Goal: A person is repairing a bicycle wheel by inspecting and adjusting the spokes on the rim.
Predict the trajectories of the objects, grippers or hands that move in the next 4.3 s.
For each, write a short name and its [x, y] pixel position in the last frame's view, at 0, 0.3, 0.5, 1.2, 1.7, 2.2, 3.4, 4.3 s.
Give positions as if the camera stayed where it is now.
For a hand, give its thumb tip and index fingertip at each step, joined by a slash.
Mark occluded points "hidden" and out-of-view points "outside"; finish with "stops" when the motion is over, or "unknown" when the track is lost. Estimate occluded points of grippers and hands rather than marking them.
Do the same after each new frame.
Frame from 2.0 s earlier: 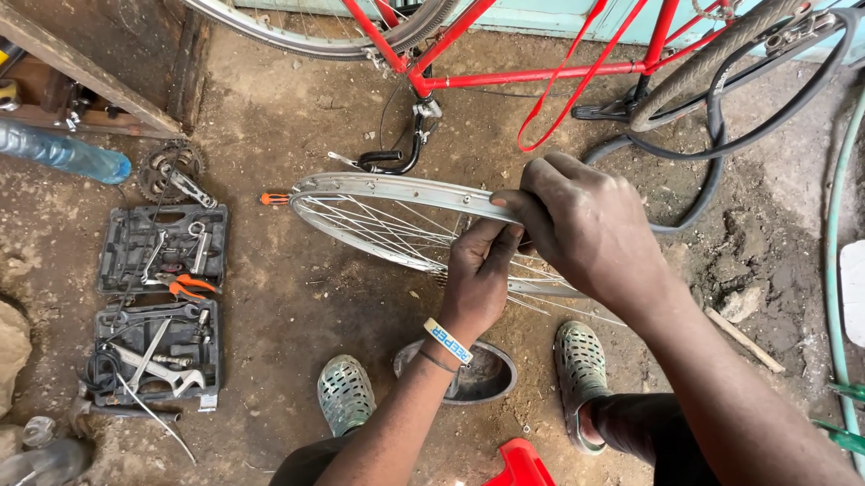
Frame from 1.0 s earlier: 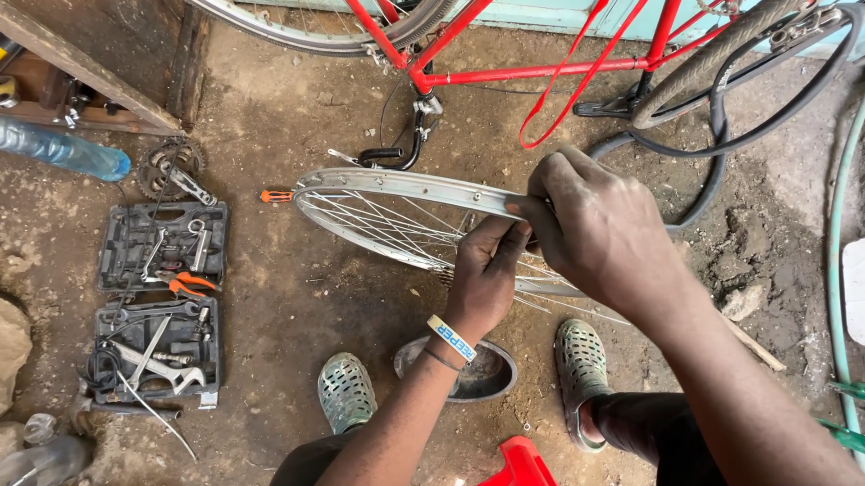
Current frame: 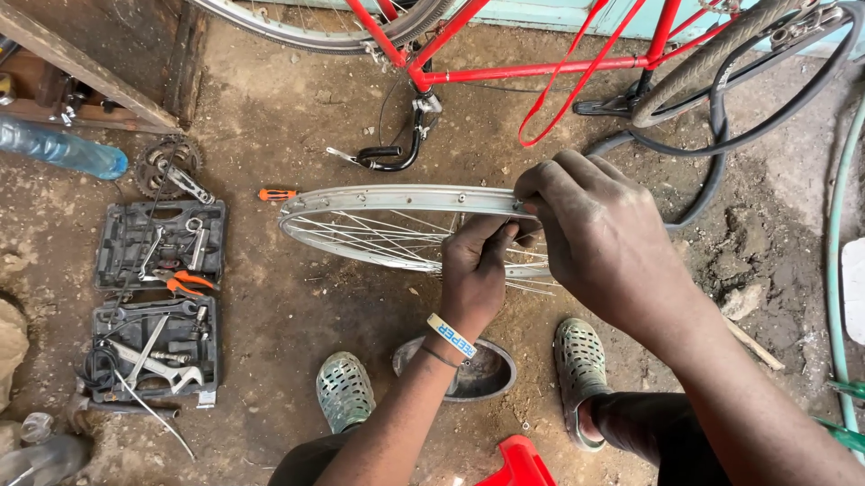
silver spoked bicycle wheel without tire: [446, 232] [444, 234] [442, 233] [439, 233] [445, 231] [447, 231] [467, 222] [459, 222]
left hand: [514, 222]/[534, 219] [521, 226]/[532, 222] [521, 224]/[535, 229] [515, 221]/[532, 214] [515, 220]/[533, 222] [519, 223]/[529, 229] [516, 223]/[517, 205] [462, 194]/[453, 174]
right hand: [530, 196]/[526, 200] [506, 199]/[547, 211] [518, 205]/[530, 200] [542, 193]/[527, 198] [524, 196]/[523, 197] [505, 197]/[525, 191] [508, 210]/[532, 215] [560, 176]/[576, 191]

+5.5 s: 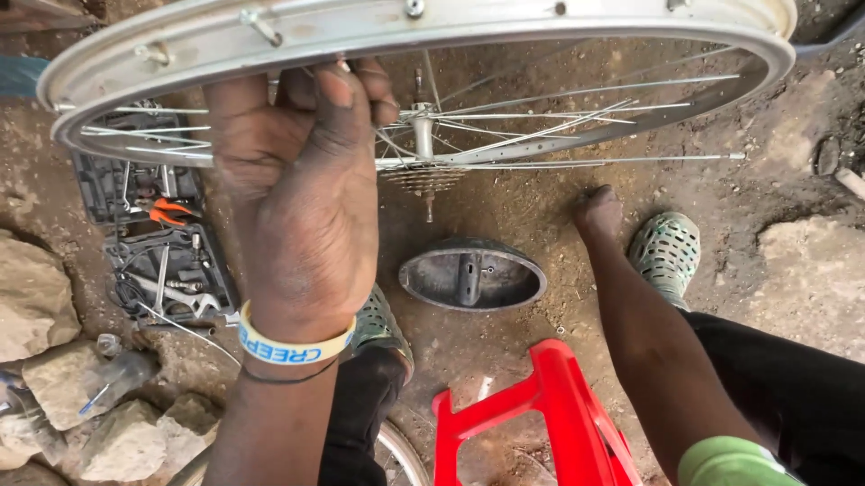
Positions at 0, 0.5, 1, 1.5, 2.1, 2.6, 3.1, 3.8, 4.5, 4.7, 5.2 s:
silver spoked bicycle wheel without tire: [423, 108] [335, 181] [281, 194] [320, 143] [327, 128] [279, 148] [251, 157] [229, 164] [238, 167] [233, 171] [231, 174]
left hand: [343, 89]/[293, 28] [333, 97]/[290, 53] [365, 163]/[328, 90] [320, 124]/[317, 119] [413, 120]/[454, 95] [388, 113]/[425, 41] [396, 109]/[402, 72] [411, 118]/[414, 89] [416, 103]/[429, 58] [429, 105]/[443, 74] [417, 95]/[425, 62]
right hand: [585, 197]/[590, 200] [502, 222]/[494, 223] outside outside outside outside outside [373, 46]/[340, 46] [391, 16]/[350, 53] [385, 43]/[355, 64] [360, 27]/[330, 54]

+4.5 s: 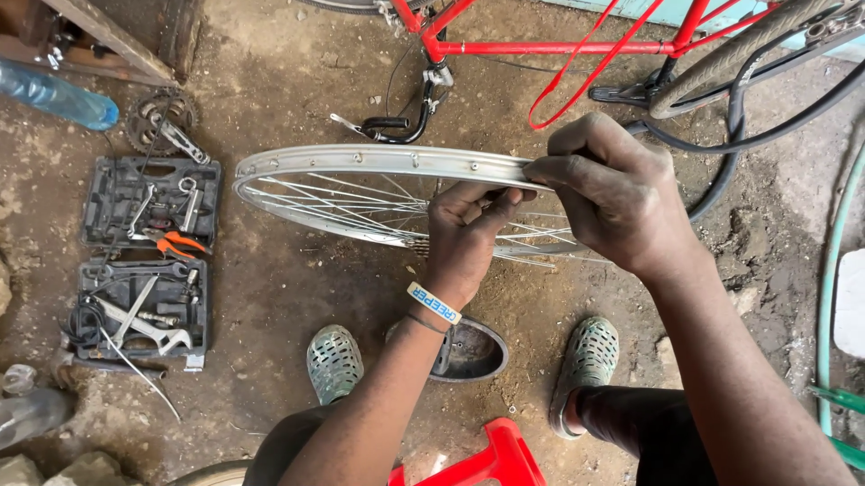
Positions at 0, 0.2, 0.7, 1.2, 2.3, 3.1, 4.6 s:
silver spoked bicycle wheel without tire: [427, 204] [422, 206] [420, 207] [418, 211] [426, 207] [429, 215] [415, 224]
left hand: [520, 194]/[525, 177] [527, 196]/[532, 185] [521, 191]/[524, 178] [522, 185]/[527, 180] [531, 185]/[528, 171] [538, 202]/[544, 187] [546, 218]/[554, 212]
right hand: [549, 163]/[531, 170] [545, 170]/[532, 174] [540, 164]/[528, 169] [547, 158]/[532, 160] [561, 170]/[526, 176] [552, 207]/[537, 194] [544, 224]/[553, 206]

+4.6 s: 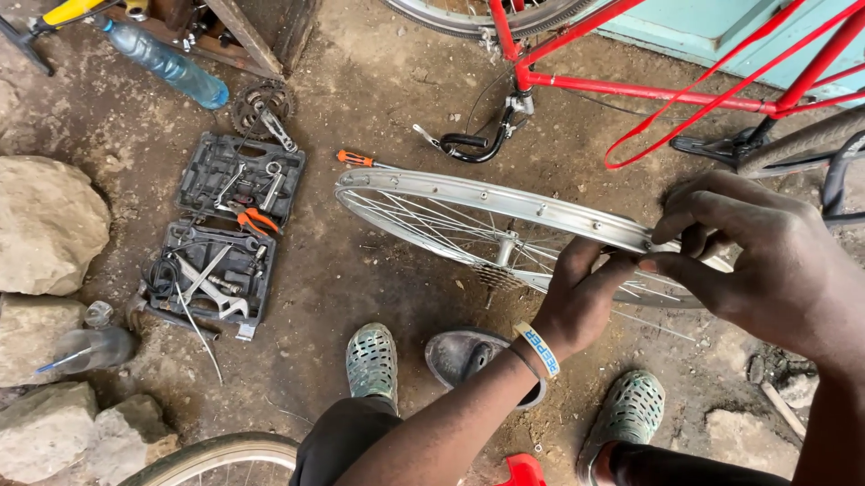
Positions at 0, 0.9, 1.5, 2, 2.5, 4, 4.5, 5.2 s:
silver spoked bicycle wheel without tire: [506, 240] [530, 241] [525, 239] [528, 228] [522, 216] [575, 224] [577, 228] [591, 234]
left hand: [642, 257]/[651, 252] [627, 270]/[640, 259] [639, 273]/[666, 230] [599, 232]/[606, 242] [575, 209]/[576, 226] [538, 191]/[536, 197] [535, 180]/[538, 188] [564, 239]/[535, 210]
right hand: [644, 262]/[657, 247] [591, 246]/[576, 215] [587, 259]/[595, 199] [628, 260]/[638, 211] [639, 226]/[654, 256] [767, 266]/[831, 247] [621, 253]/[625, 252] [664, 246]/[640, 262]

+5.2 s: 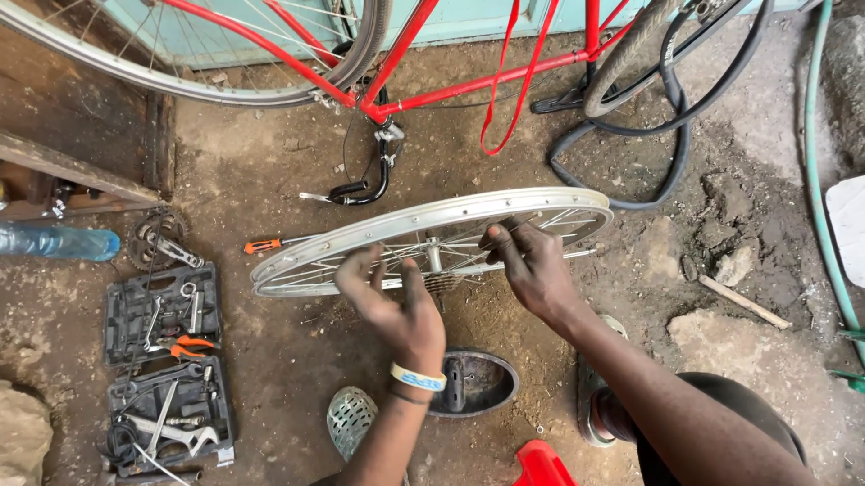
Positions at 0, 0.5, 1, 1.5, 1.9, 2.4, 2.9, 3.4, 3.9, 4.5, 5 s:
silver spoked bicycle wheel without tire: [432, 244] [444, 242] [433, 246] [435, 248] [428, 250] [430, 244] [427, 225] [433, 245] [430, 273] [431, 291] [427, 294]
left hand: [408, 261]/[369, 250] [473, 260]/[478, 254] [470, 266]/[471, 259] [468, 260]/[476, 258] [465, 258]/[470, 256] [432, 249]/[449, 253] [410, 237]/[425, 254] [413, 259]/[428, 279] [395, 298]/[414, 307] [406, 291]/[418, 286] [396, 286]/[409, 289]
right hand: [490, 230]/[486, 248] [483, 253]/[484, 256] [507, 244]/[515, 250] [509, 241]/[500, 238] [510, 241]/[490, 238] [572, 198]/[562, 198] [549, 231]/[553, 242] [525, 252]/[518, 266] [507, 295]/[513, 284] [501, 297]/[509, 299] [503, 314]/[510, 316]

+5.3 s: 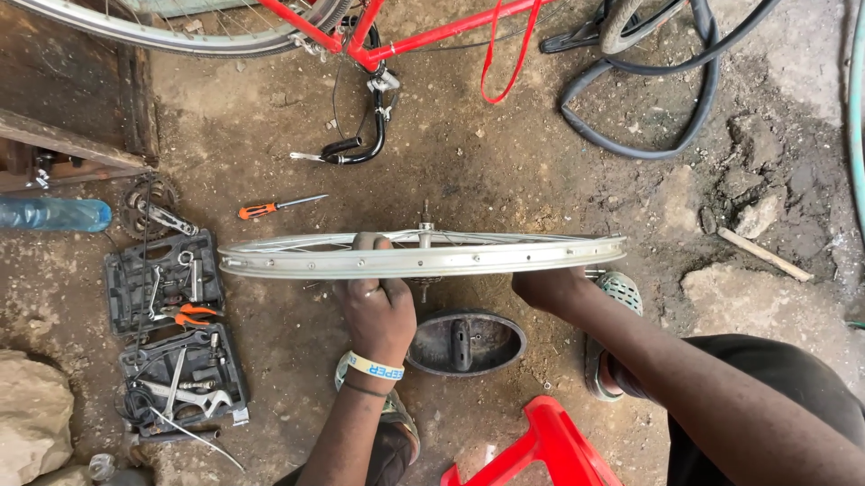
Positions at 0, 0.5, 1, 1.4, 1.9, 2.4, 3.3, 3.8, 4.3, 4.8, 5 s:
silver spoked bicycle wheel without tire: [424, 254] [424, 249] [416, 237] [413, 234] [408, 239] [417, 246] [413, 248] [411, 244] [415, 240] [426, 246] [428, 256]
left hand: [378, 245]/[389, 247] [384, 252]/[383, 228] [369, 235]/[367, 205] [360, 242]/[366, 260] [350, 227]/[348, 205] [380, 221]/[366, 206] [416, 228]/[386, 237] [362, 206]/[355, 201] [370, 200]/[362, 197] [392, 248]/[400, 253] [390, 251]/[400, 259]
right hand: [516, 277]/[525, 280] [545, 280]/[558, 282] [524, 270]/[535, 270] [523, 287]/[522, 300] [534, 268]/[539, 280] [496, 281]/[508, 281] [446, 280]/[454, 283] [435, 284]/[440, 287] [475, 292]/[462, 275] [577, 267]/[563, 263] [546, 253]/[545, 253]

